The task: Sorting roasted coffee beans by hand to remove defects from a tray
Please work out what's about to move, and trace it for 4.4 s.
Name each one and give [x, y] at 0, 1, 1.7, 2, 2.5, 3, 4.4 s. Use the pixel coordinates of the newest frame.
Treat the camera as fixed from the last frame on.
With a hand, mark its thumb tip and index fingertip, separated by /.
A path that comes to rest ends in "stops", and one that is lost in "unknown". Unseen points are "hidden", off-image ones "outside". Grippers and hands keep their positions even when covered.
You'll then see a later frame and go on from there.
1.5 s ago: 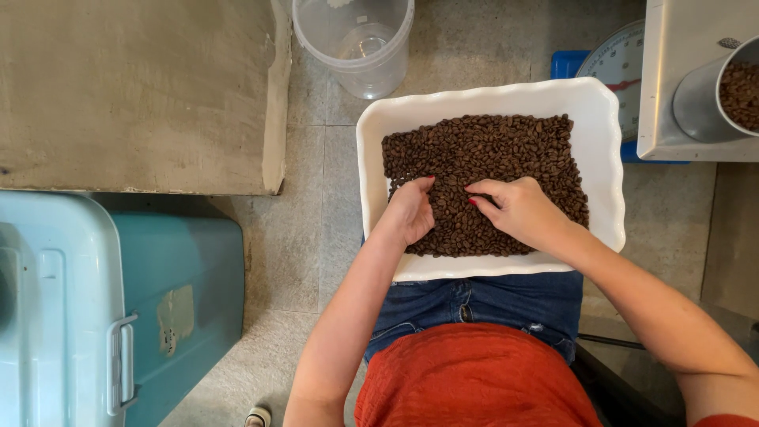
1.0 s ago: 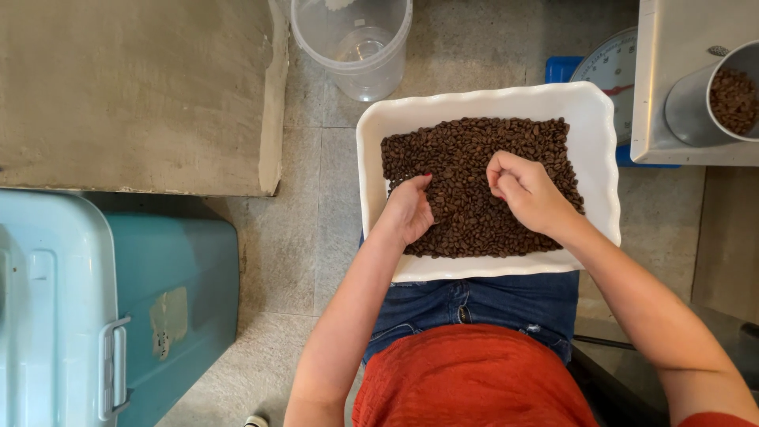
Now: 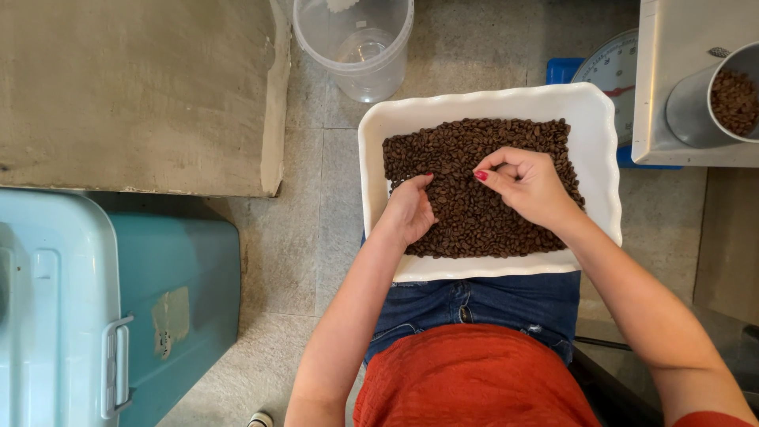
left hand: [442, 164]/[430, 173] [431, 172]/[445, 171] [430, 177]/[440, 177] [427, 167]/[444, 166] [422, 157]/[424, 149] [419, 157]/[425, 149] [418, 161]/[427, 157]
right hand: [482, 172]/[478, 172] [454, 187]/[446, 185] [450, 198]/[443, 197] [483, 199]/[472, 207] [482, 169]/[467, 159] [473, 164]/[465, 161] [480, 177]/[476, 194]

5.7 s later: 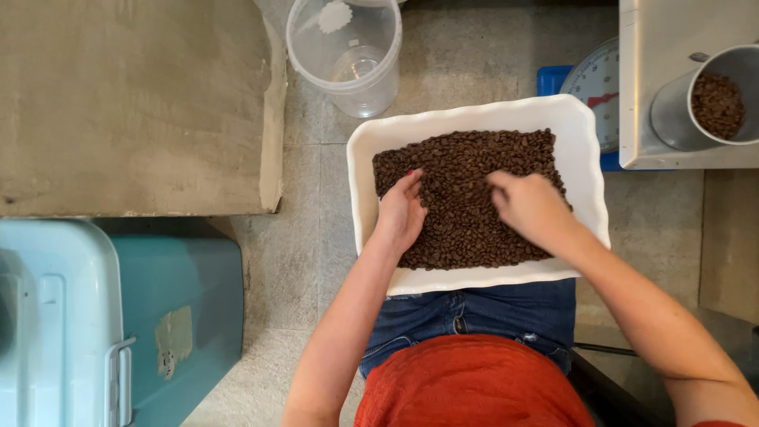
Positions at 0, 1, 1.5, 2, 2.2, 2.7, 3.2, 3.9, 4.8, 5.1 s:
roasted coffee bean: hidden [491, 168] [511, 163] hidden hidden hidden hidden hidden hidden hidden
left hand: [415, 174]/[421, 167] [410, 170]/[417, 162] [413, 176]/[418, 169] [439, 169]/[451, 165] [457, 164]/[470, 154] [465, 176]/[463, 169] [459, 179]/[458, 170] [455, 182]/[458, 171] [446, 185]/[451, 175] [447, 184]/[451, 175]
right hand: [495, 198]/[486, 189] [499, 169]/[495, 169] [517, 163]/[524, 173] [712, 81]/[694, 70] [731, 102]/[696, 123] [559, 223]/[555, 187] [550, 216]/[544, 203] [537, 225]/[528, 221] [527, 215]/[518, 206] [522, 212]/[513, 209]

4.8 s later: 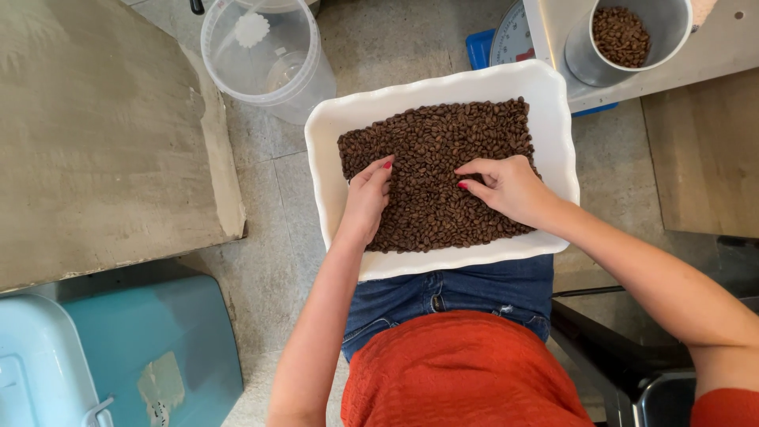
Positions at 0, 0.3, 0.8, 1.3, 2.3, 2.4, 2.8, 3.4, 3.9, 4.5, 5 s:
left hand: [388, 170]/[393, 159] [388, 169]/[394, 159] [392, 165]/[393, 160] [391, 155]/[395, 157] [388, 149]/[393, 151] [390, 151]/[394, 152] [390, 148]/[394, 150] [390, 147]/[396, 148] [391, 147]/[396, 148] [389, 158]/[397, 150] [400, 161]/[405, 156]
right hand: [470, 181]/[460, 175] [466, 180]/[458, 179] [467, 172]/[456, 176] [454, 172]/[444, 175] [438, 164]/[430, 168] [439, 163]/[432, 166] [435, 160]/[422, 162] [424, 160]/[413, 153] [428, 160]/[419, 151] [619, 11]/outside [510, 155]/[496, 147]

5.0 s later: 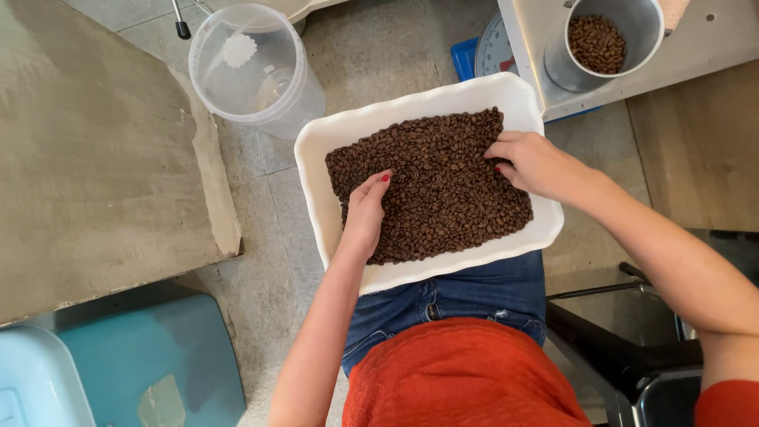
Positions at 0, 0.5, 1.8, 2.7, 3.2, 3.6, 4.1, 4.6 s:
left hand: [391, 176]/[396, 170] [389, 176]/[395, 170] [383, 171]/[390, 166] [383, 170]/[389, 162] [377, 168]/[384, 164] [377, 166]/[384, 162] [378, 169]/[383, 167] [377, 163]/[382, 160]
right hand: [500, 164]/[486, 157] [496, 170]/[491, 172] [464, 173]/[447, 184] [437, 161]/[426, 162] [436, 150]/[426, 147] [421, 143]/[414, 138] [438, 124]/[436, 139] [407, 144]/[397, 137]

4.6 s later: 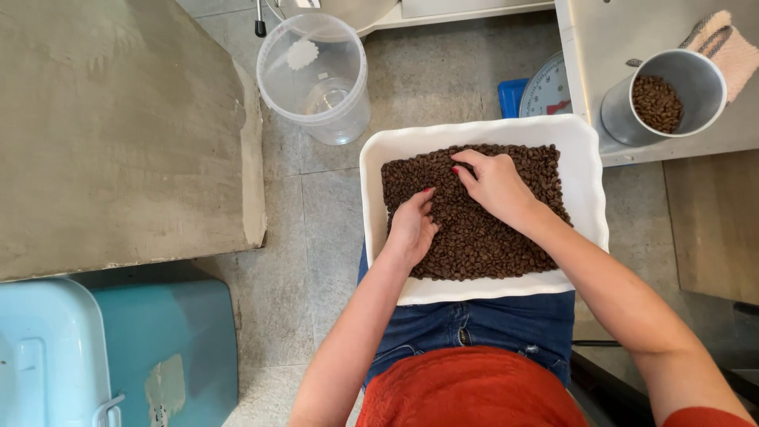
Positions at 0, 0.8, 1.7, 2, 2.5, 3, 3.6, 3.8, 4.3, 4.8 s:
right hand: [463, 167]/[453, 159] [478, 161]/[464, 168] [454, 153]/[442, 155] [433, 159]/[430, 173] [422, 159]/[417, 159] [469, 154]/[453, 160] [486, 201]/[474, 196] [489, 200]/[480, 202] [481, 214]/[471, 209] [493, 196]/[485, 203]

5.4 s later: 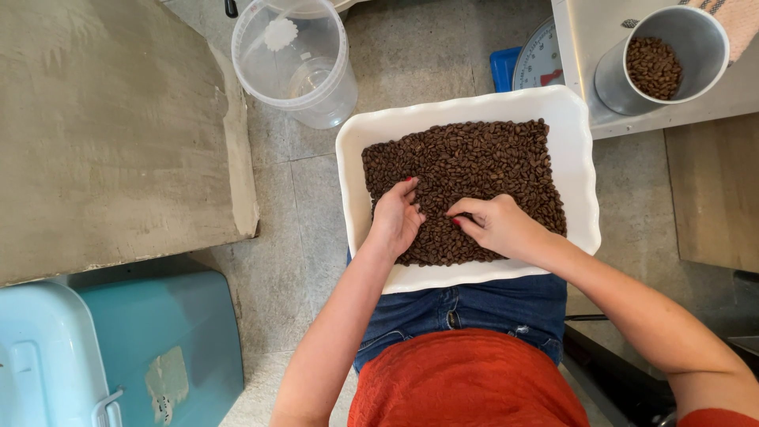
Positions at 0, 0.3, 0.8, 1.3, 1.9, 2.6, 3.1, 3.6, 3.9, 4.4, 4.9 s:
roasted coffee bean: hidden hidden hidden [473, 187] [493, 180] hidden hidden hidden hidden hidden hidden
left hand: [414, 173]/[419, 170] [417, 178]/[420, 177] [414, 178]/[419, 175] [416, 177]/[421, 174] [416, 181]/[418, 178] [423, 179]/[416, 173] [423, 181]/[416, 176] [426, 180]/[419, 175] stops
right hand: [463, 219]/[452, 218] [497, 186]/[487, 181] [497, 194]/[484, 191] [480, 186]/[473, 187] [499, 180]/[494, 184] [480, 188]/[467, 185] [486, 186]/[480, 188] [498, 176]/[484, 181] [479, 173]/[467, 165] [501, 163]/[494, 178] [473, 170]/[461, 163]

